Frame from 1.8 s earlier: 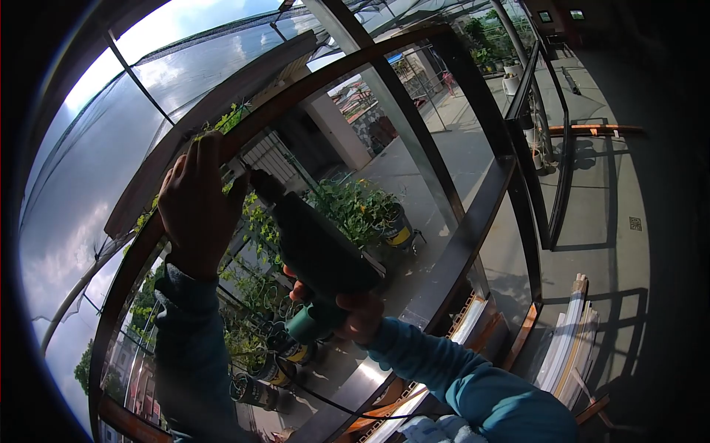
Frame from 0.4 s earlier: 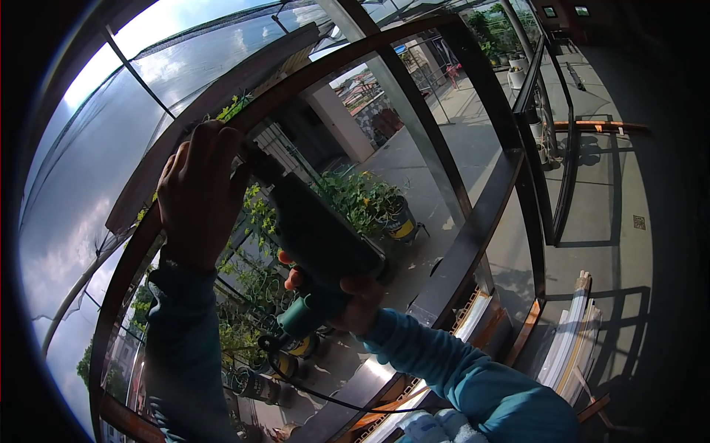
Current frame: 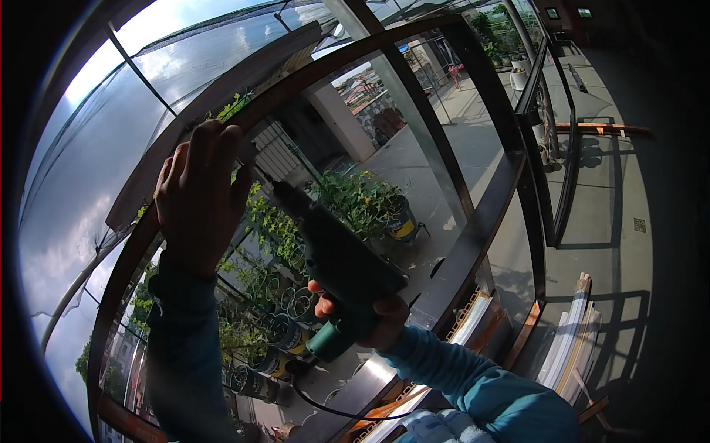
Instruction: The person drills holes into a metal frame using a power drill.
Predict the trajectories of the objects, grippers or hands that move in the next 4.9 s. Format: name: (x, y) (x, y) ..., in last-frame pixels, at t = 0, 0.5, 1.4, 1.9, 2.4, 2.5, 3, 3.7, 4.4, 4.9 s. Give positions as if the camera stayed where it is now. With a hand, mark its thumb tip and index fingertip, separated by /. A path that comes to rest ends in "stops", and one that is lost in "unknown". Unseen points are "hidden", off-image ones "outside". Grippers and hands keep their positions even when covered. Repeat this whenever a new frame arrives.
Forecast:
green corded power drill: (346, 266) (353, 255) (332, 255) (320, 255) (313, 254) (314, 251) (323, 260) (325, 254) (320, 251) (320, 243)
left hand: (239, 164)/(233, 137) (164, 175)/(151, 157) (235, 177)/(199, 146) (231, 179)/(201, 146) (230, 175)/(208, 134) (230, 173)/(210, 132) (225, 188)/(199, 138) (238, 190)/(202, 139) (230, 174)/(206, 143) (237, 163)/(217, 131)
right hand: (382, 303)/(322, 267) (390, 286)/(333, 256) unknown

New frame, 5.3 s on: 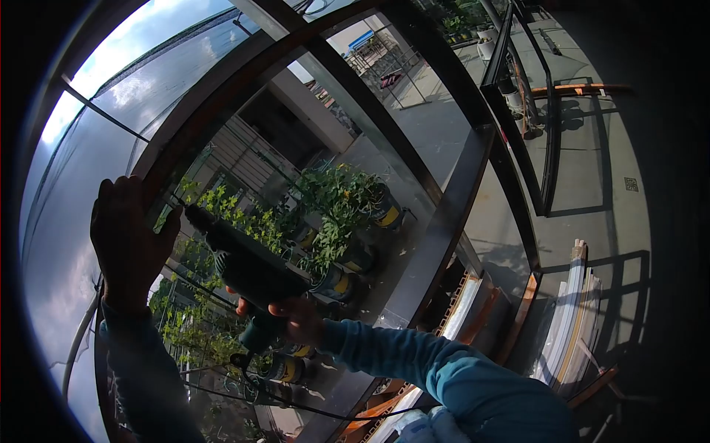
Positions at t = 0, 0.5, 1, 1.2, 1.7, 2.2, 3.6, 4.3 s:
green corded power drill: (255, 270) (256, 275) (292, 313) (347, 355) outside hidden outside outside
left hand: (165, 208)/(139, 184) (151, 216)/(131, 195) (187, 258)/(163, 239) (219, 307)/(241, 280) (476, 432)/(498, 414) (548, 409)/(547, 408) outside outside
right hand: (265, 314)/(244, 292) (274, 307)/(239, 290) (319, 355)/(283, 332) (394, 409)/(361, 372) outside unknown

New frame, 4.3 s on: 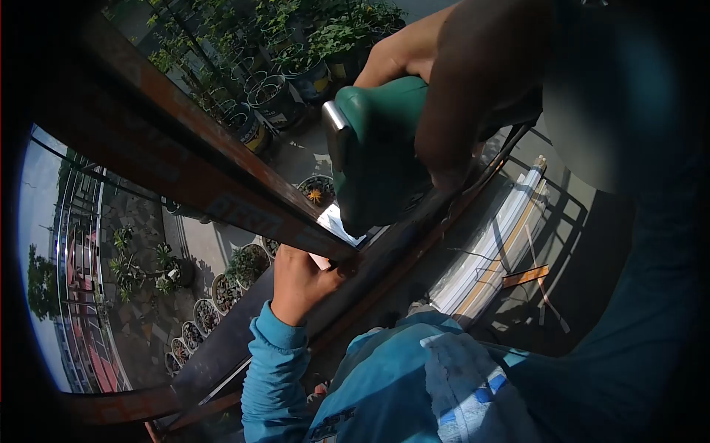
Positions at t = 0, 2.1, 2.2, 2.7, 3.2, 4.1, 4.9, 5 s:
green corded power drill: (379, 150) hidden (280, 98) (291, 115) (280, 135) (282, 166) (549, 167) (510, 173)
short metal bar with orange film: (211, 183) (179, 210) (178, 207) (178, 214) (179, 221) (137, 199) hidden hidden
left hand: (348, 267)/(332, 245) (332, 264)/(336, 253) (339, 271)/(335, 254) (340, 277)/(329, 261) (329, 278)/(323, 259) (339, 285)/(329, 265) unknown

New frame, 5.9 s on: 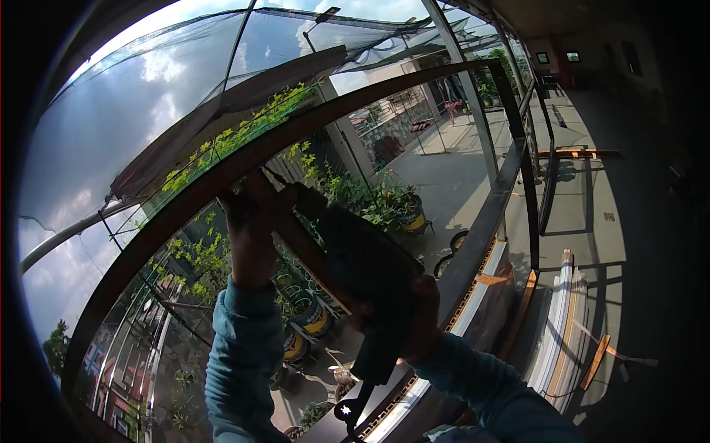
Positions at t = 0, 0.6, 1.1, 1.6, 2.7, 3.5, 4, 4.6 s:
green corded power drill: (368, 266) (428, 261) (590, 290) (630, 418) (549, 320) (354, 250) (359, 249) (351, 252)
short metal bar with orange film: (311, 253) (318, 263) (454, 233) (524, 386) (595, 362) stops
left hand: (270, 194)/(237, 158) (388, 337)/(365, 291) (522, 302)/(510, 270) (522, 394)/(520, 397) (497, 206)/(493, 197) (289, 172)/(242, 142) (299, 166)/(253, 141) (296, 176)/(253, 155)
right hand: (421, 273)/(358, 259) (483, 269)/(411, 263) (613, 322)/(575, 292) unknown

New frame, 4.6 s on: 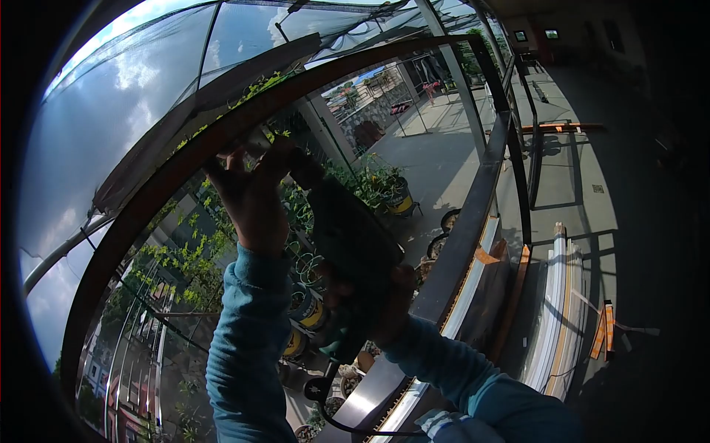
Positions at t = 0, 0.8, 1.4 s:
green corded power drill: (353, 241) (352, 240) (340, 228)
left hand: (281, 157)/(229, 137) (169, 188)/(188, 134) (175, 173)/(194, 135)
right hand: (403, 261)/(332, 240) (399, 259)/(332, 235) (354, 261)/(326, 251)

